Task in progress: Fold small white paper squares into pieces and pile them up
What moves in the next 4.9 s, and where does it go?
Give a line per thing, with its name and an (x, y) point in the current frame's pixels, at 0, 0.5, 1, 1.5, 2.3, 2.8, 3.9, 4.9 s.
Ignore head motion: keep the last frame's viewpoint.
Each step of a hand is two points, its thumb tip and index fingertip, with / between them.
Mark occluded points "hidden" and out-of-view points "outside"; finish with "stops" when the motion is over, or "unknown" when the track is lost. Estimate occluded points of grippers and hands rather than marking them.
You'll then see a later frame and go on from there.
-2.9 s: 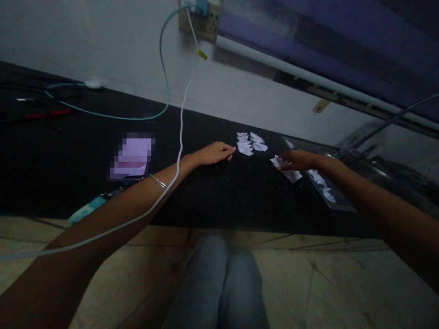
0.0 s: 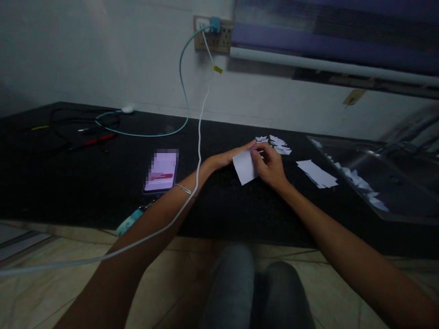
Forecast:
small white paper square: (245, 167) (250, 165) (249, 150) (249, 152) (250, 152) (250, 153) (255, 150) (253, 159)
left hand: (259, 149)/(259, 162) (257, 154)/(255, 166) (256, 146)/(254, 147) (257, 142)/(253, 151) (256, 151)/(255, 153) (258, 152)/(255, 154) (257, 154)/(241, 166) (258, 147)/(243, 164)
right hand: (254, 149)/(251, 149) (254, 152)/(256, 145) (261, 147)/(259, 156) (251, 155)/(253, 163) (253, 155)/(254, 160) (253, 155)/(255, 161) (254, 156)/(253, 165) (253, 167)/(254, 173)

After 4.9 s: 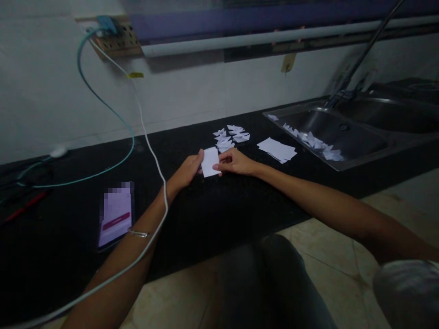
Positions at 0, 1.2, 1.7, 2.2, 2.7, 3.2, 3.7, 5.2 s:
left hand: (208, 150)/(204, 170) (205, 157)/(203, 157) (215, 156)/(211, 172) (216, 159)/(209, 172) (217, 161)/(207, 175) (215, 159)/(206, 175) (212, 155)/(209, 170) (215, 158)/(214, 170)
right hand: (213, 170)/(218, 173) (216, 157)/(211, 151) (218, 157)/(214, 155) (213, 160)/(216, 162) (213, 159)/(216, 164) (212, 165)/(209, 153) (212, 168)/(207, 155) (215, 166)/(210, 161)

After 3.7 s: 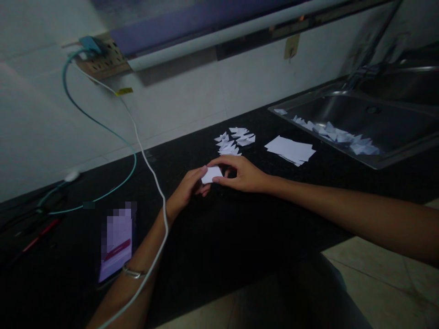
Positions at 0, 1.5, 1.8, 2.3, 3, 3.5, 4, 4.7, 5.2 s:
small white paper square: (212, 175) (218, 171) (217, 172) (217, 175) (223, 170) (223, 169) (222, 168) (216, 171) (217, 173)
left hand: (212, 167)/(211, 184) (216, 169)/(217, 183) (216, 170)/(221, 182) (216, 170)/(221, 178) (220, 169)/(224, 180) (220, 170)/(219, 185) (217, 168)/(213, 182) stops
right hand: (214, 181)/(208, 167) (217, 178)/(211, 173) (217, 176)/(214, 177) (219, 173)/(214, 174) (217, 166)/(221, 168) (217, 167)/(221, 160) (216, 172)/(219, 169) (218, 171)/(213, 161) (221, 168)/(215, 171)

